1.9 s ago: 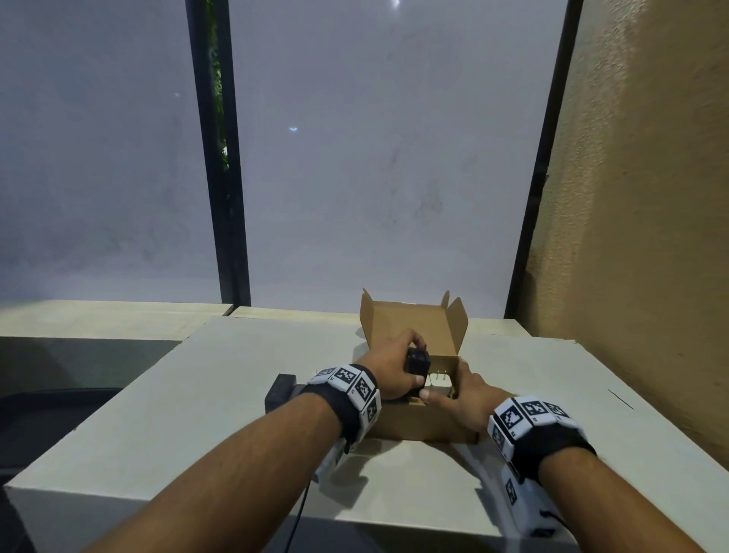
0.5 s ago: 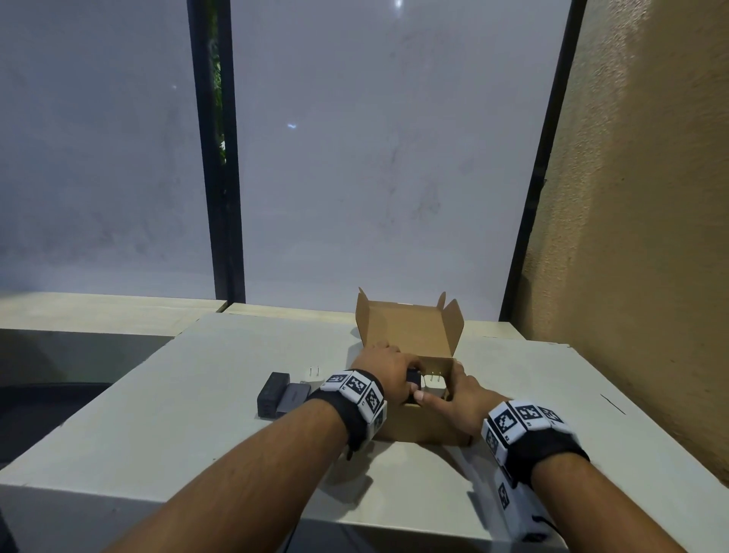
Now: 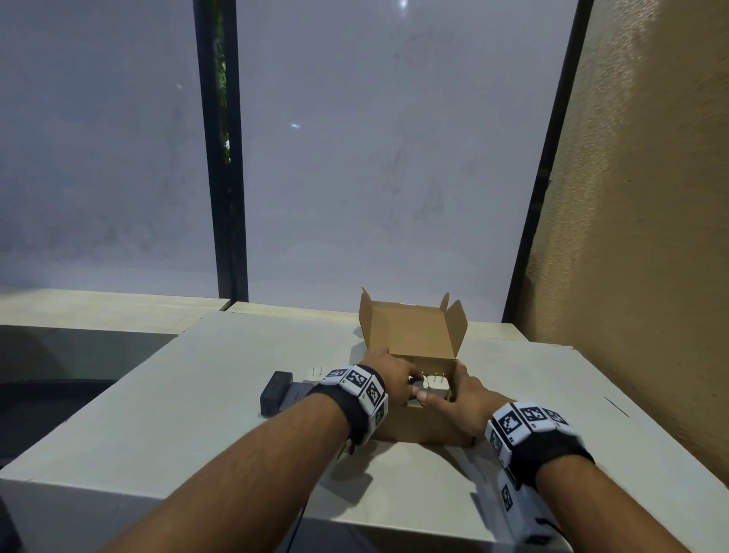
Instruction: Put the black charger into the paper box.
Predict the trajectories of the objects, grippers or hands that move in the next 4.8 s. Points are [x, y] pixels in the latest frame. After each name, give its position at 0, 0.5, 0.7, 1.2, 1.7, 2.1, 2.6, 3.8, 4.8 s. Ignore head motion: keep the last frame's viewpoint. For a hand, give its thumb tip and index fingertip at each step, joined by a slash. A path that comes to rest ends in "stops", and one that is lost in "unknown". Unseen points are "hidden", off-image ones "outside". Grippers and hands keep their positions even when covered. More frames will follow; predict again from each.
black charger: [276, 392] [276, 392] [276, 391] [276, 387] [298, 343] [387, 345] [437, 371] [434, 383] [443, 390]
left hand: [420, 386]/[420, 376] [387, 372]/[400, 370] [328, 354]/[345, 344] [273, 416]/[287, 362] [306, 374]/[304, 324] [398, 366]/[391, 316] [432, 395]/[433, 347] [424, 402]/[424, 371] [420, 404]/[434, 377]

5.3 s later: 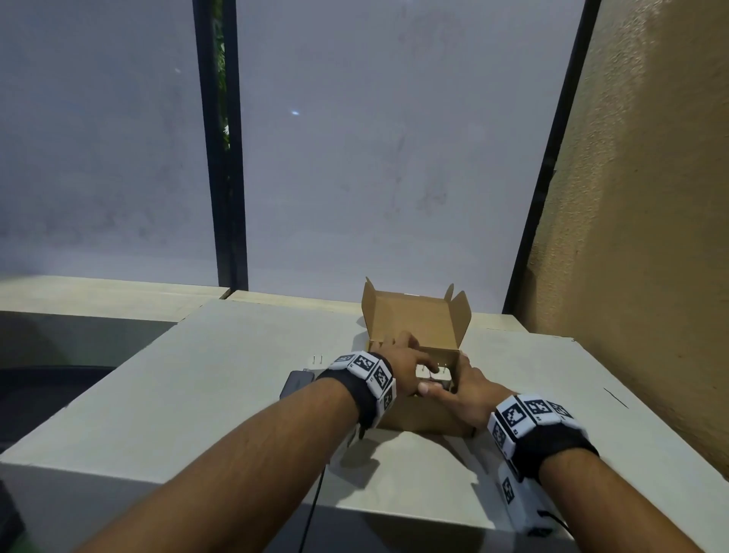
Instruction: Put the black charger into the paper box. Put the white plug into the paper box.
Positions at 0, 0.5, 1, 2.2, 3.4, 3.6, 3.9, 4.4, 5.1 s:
black charger: [296, 383] [298, 387] [301, 390] [449, 358] [448, 386] stops
white plug adapter: [336, 417] [336, 417] [336, 417] [336, 417] [336, 417] [336, 417] [335, 411] [333, 405] [334, 395]
left hand: [428, 392]/[434, 376] [379, 351]/[385, 338] [300, 417]/[318, 357] [454, 385]/[448, 344] [420, 364]/[426, 357] [375, 356]/[381, 353] [340, 423]/[343, 375] [335, 421]/[350, 377] [344, 407]/[341, 364]
right hand: [412, 383]/[445, 354] [415, 385]/[442, 355] [414, 385]/[443, 354] [417, 388]/[463, 348] [413, 386]/[447, 375] [412, 383]/[440, 375] [411, 383]/[440, 365] [412, 384]/[445, 354] [414, 383]/[445, 355]

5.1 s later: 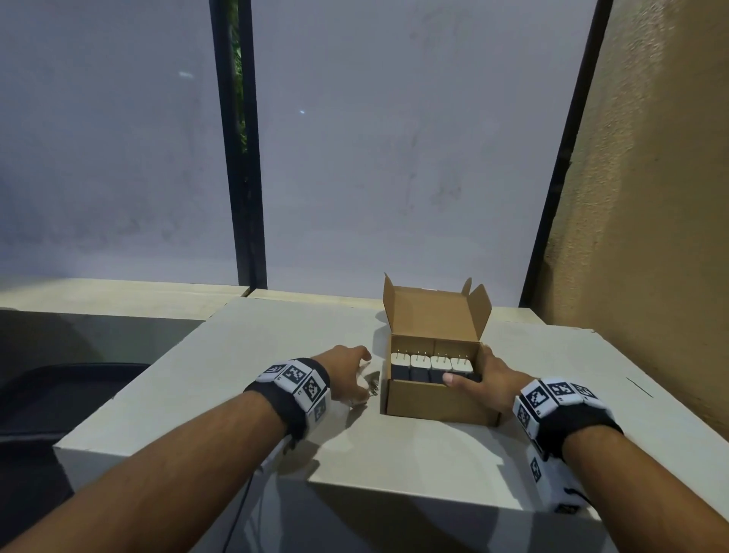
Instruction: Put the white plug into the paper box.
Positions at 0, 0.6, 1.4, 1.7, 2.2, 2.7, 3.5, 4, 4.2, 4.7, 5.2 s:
white plug adapter: [363, 384] [362, 344] [414, 344] [420, 335] [406, 349] [404, 354] stops
white plug adapter: [374, 381] [374, 381] [374, 381] [374, 381] [374, 381] [374, 381] [374, 381] [374, 381] [368, 378] [369, 377] [390, 328]
left hand: [370, 397]/[365, 356] [367, 358]/[363, 333] [423, 353]/[425, 331] [425, 346]/[427, 319] [402, 348]/[411, 336] [399, 347]/[406, 338] [404, 344]/[405, 323] [356, 373]/[378, 352] [361, 392]/[380, 367] [377, 388]/[372, 362] [399, 346]/[394, 313]

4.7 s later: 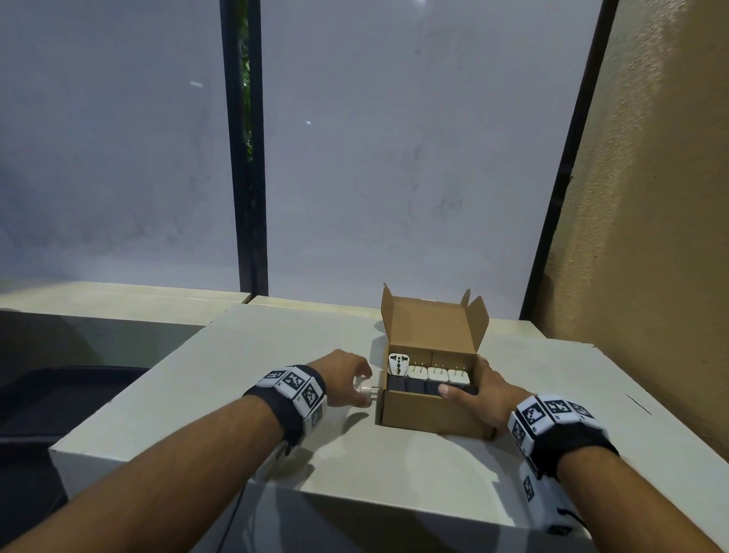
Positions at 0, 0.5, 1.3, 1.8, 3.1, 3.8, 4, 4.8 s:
white plug adapter: [364, 387] [386, 339] [428, 360] [424, 367] stops
white plug adapter: hidden hidden hidden [338, 366] [338, 366] [410, 332] [429, 337] [445, 369]
left hand: [373, 398]/[369, 372] [396, 357]/[392, 324] [423, 359]/[432, 344] [427, 376]/[422, 362] [339, 376]/[344, 359] [415, 340]/[421, 328] [435, 348]/[434, 325] [449, 373]/[440, 355]

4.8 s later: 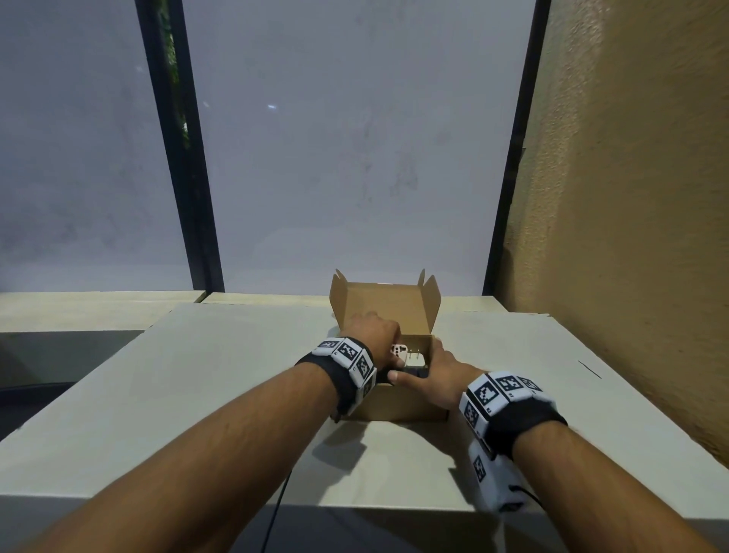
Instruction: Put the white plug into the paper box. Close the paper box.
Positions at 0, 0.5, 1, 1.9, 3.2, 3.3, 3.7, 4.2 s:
left hand: [402, 357]/[394, 339] [332, 294]/[315, 273] [343, 313]/[316, 281] [300, 345]/[337, 328] [337, 401]/[328, 378] [336, 403]/[328, 382] [334, 402]/[327, 379] [337, 412]/[340, 362]
right hand: [384, 374]/[426, 340] [426, 322]/[451, 310] [414, 304]/[459, 281] [473, 353]/[447, 340] [439, 404]/[450, 389] [441, 406]/[451, 388] [445, 414]/[452, 401] [437, 421]/[444, 412]

